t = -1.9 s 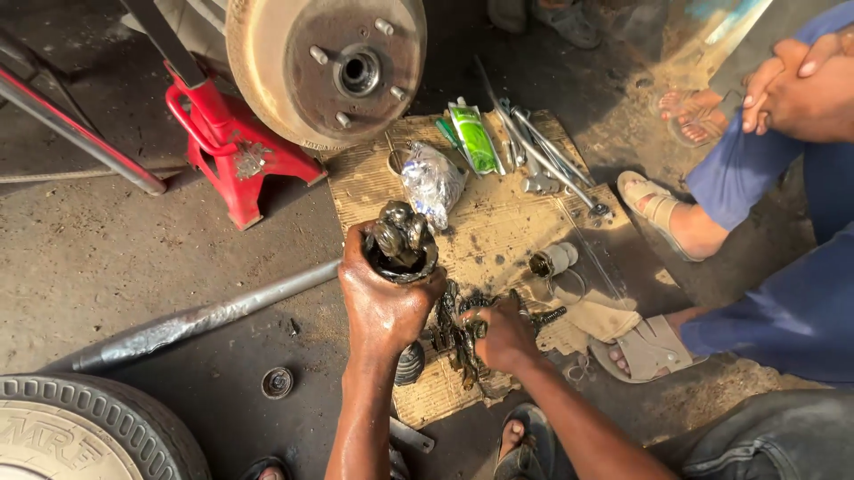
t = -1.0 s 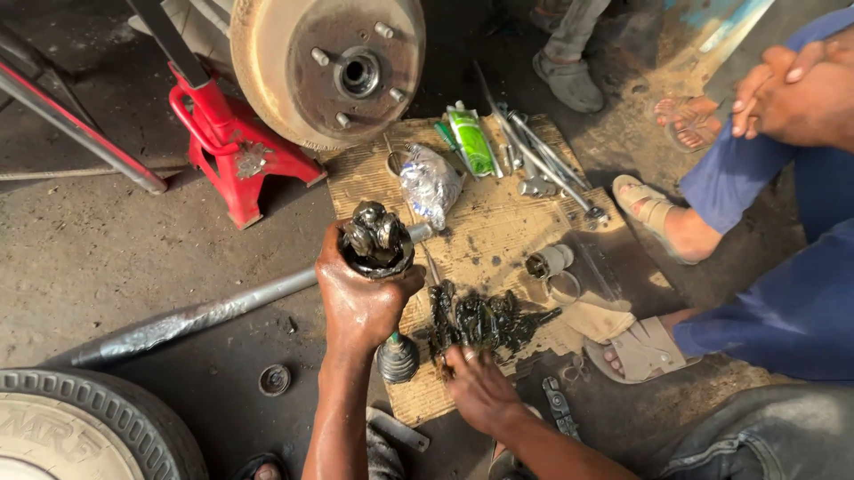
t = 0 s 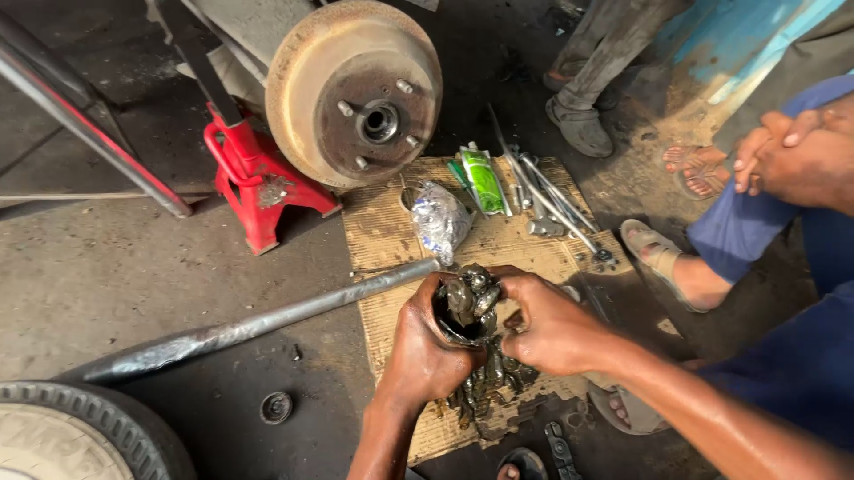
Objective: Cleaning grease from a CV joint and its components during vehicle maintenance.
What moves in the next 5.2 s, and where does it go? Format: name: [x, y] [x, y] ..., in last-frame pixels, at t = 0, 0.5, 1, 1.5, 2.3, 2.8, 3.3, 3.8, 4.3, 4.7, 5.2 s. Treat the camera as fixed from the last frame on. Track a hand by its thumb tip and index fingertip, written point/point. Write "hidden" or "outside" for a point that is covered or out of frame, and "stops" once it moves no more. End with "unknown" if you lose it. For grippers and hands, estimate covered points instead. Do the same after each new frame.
CV axle with greasy tripod joint and rubber boots: [467, 307] [535, 308] [546, 310] [472, 292] [412, 284] [417, 282] [421, 282] [437, 290] [469, 309] [481, 308] [481, 301]
left hand: [486, 340]/[469, 295] [541, 336]/[523, 292] [555, 334]/[520, 283] [487, 308]/[456, 259] [449, 299]/[408, 257] [448, 303]/[412, 260] [453, 302]/[418, 256] [459, 323]/[438, 270] [481, 348]/[479, 292] [493, 349]/[493, 300] [491, 337]/[490, 297]
right hand: [505, 344]/[469, 302] [571, 354]/[565, 306] [573, 365]/[557, 341] [556, 345]/[549, 304] [485, 401]/[476, 347] [469, 420]/[477, 360] [472, 405]/[457, 375] [492, 405]/[468, 381] [556, 317]/[515, 289] [580, 314]/[510, 313] [573, 335]/[492, 332]

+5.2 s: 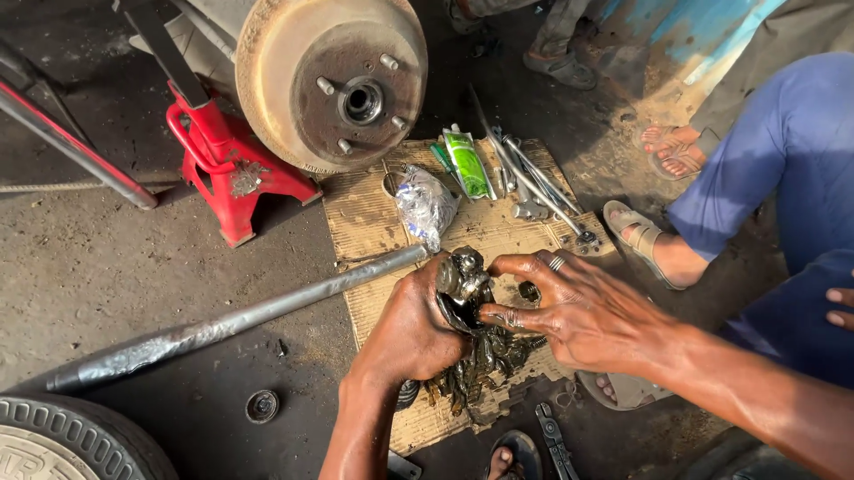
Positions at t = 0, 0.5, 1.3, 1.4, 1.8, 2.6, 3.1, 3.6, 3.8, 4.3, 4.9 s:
CV axle with greasy tripod joint and rubber boots: [462, 292] [450, 276] [430, 285] [421, 286] [415, 286] [427, 289] [424, 285] [441, 296] [459, 302] [459, 310] [456, 293]
left hand: [473, 329]/[470, 287] [472, 303]/[453, 264] [444, 310]/[427, 270] [440, 316]/[424, 269] [438, 324]/[415, 275] [441, 333]/[425, 264] [444, 327]/[427, 277] [460, 338]/[444, 279] [465, 345]/[463, 282] [472, 350]/[464, 301] [463, 329]/[452, 283]
right hand: [554, 320]/[473, 322] [508, 374]/[476, 313] [519, 311]/[466, 261] [495, 307]/[454, 284] [547, 323]/[470, 294] [467, 348]/[455, 263] [553, 388]/[471, 309] [518, 355]/[472, 317] [529, 363]/[496, 340] [567, 317]/[491, 298] [530, 370]/[468, 319]

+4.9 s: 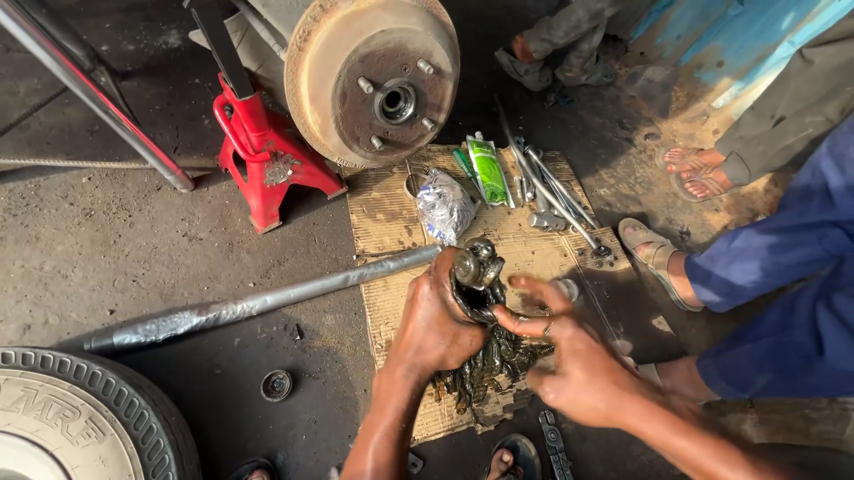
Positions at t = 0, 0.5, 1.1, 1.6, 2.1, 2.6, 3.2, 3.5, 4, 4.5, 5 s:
CV axle with greasy tripod joint and rubber boots: [476, 283] [492, 289] [511, 288] [533, 286] [530, 291] [518, 282] [486, 275] [465, 267] [438, 262] [459, 277] [467, 277]
left hand: [481, 316]/[474, 274] [504, 314]/[485, 276] [516, 314]/[494, 273] [523, 311]/[508, 277] [521, 314]/[508, 276] [517, 308]/[501, 267] [485, 304]/[472, 263] [480, 294]/[467, 255] [475, 306]/[443, 251] [471, 302]/[458, 258] [494, 314]/[467, 266]
right hand: [541, 363]/[485, 310] [562, 358]/[508, 325] [593, 284]/[533, 245] [598, 280]/[525, 257] [592, 275]/[517, 270] [596, 279]/[523, 294] [630, 286]/[564, 262] [570, 322]/[552, 266] [494, 346]/[481, 309] [481, 346]/[487, 310] [505, 332]/[514, 302]

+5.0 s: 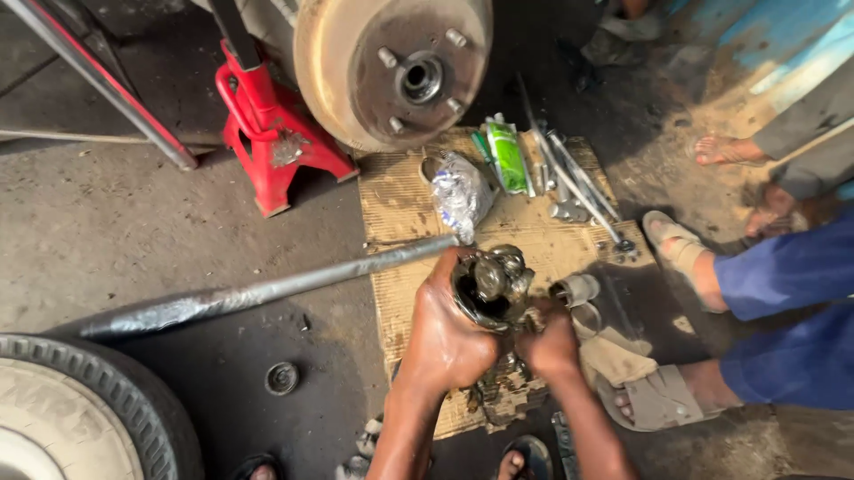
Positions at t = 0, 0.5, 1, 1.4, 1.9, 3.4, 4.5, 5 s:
CV axle with greasy tripod joint and rubber boots: [491, 288] [523, 306] [526, 294] [532, 289] [503, 294] [513, 327] [525, 323] [490, 293]
left hand: [520, 331]/[492, 275] [547, 327]/[514, 281] [533, 296]/[508, 266] [526, 296]/[499, 258] [520, 322]/[498, 273] [498, 385]/[518, 318] [508, 361]/[518, 303] [527, 318]/[471, 270]
right hand: [519, 337]/[529, 305] [644, 359]/[633, 264] [494, 295]/[522, 292] [543, 367]/[515, 326] [613, 350]/[531, 321] [656, 346]/[552, 327] [592, 355]/[519, 326] [504, 408]/[501, 328]

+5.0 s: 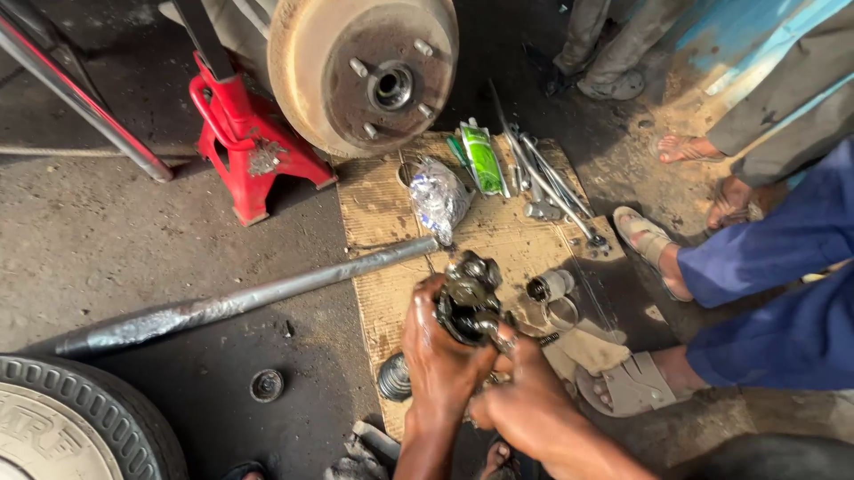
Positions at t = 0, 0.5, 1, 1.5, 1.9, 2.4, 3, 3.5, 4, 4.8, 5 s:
CV axle with greasy tripod joint and rubber boots: [468, 301] [417, 292] [406, 294] [383, 278] [353, 284] [367, 276] [468, 285] [480, 294] [494, 301] [529, 316] [508, 306]
left hand: [503, 323]/[449, 280] [454, 298]/[399, 263] [447, 326]/[392, 263] [409, 312]/[395, 266] [398, 319]/[383, 286] [422, 298]/[384, 265] [505, 333]/[460, 250] [516, 342]/[488, 286] [521, 350]/[496, 294] [530, 344]/[518, 296] [508, 343]/[506, 286]
right hand: [486, 412]/[482, 335] [533, 368]/[537, 307] [535, 357]/[511, 322] [503, 276]/[493, 264] [512, 298]/[504, 299] [524, 316]/[493, 290] [548, 341]/[524, 293] [551, 312]/[512, 289] [582, 321]/[515, 252] [575, 313]/[515, 300] [583, 308]/[521, 305]

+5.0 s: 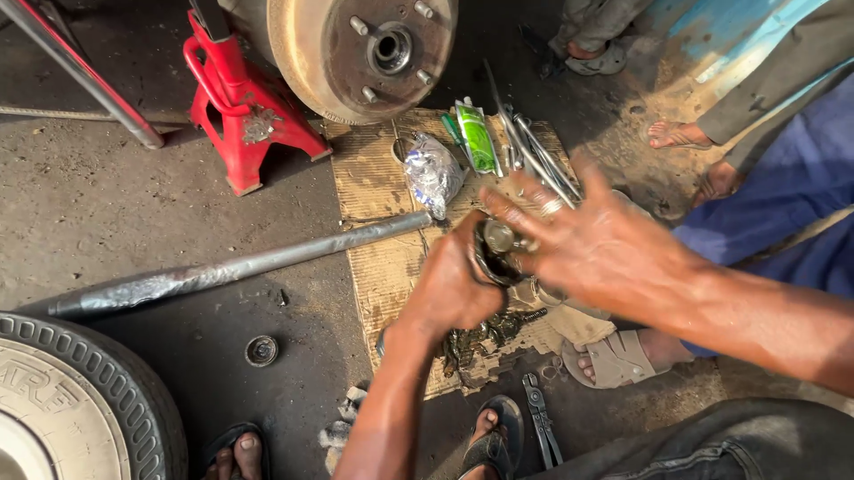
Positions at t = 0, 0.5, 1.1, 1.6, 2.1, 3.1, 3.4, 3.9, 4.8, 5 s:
CV axle with greasy tripod joint and rubber boots: [499, 252] [485, 249] [479, 256] [473, 246] [467, 241] [459, 256] [470, 260] [500, 262] [471, 262] [419, 248]
left hand: [499, 285]/[498, 234] [489, 281]/[481, 236] [477, 308]/[484, 248] [468, 297]/[480, 249] [472, 277]/[472, 226] [467, 300]/[472, 252] [464, 314]/[474, 269] [498, 294]/[494, 258] [493, 281]/[453, 235] [444, 268]/[415, 229]
right hand: [570, 250]/[511, 251] [551, 283]/[508, 251] [553, 241]/[514, 258] [549, 293]/[516, 280] [518, 299]/[499, 251] [569, 287]/[488, 278] [546, 279]/[479, 280] [528, 358]/[493, 278] [482, 376]/[486, 313] [504, 364]/[501, 291]

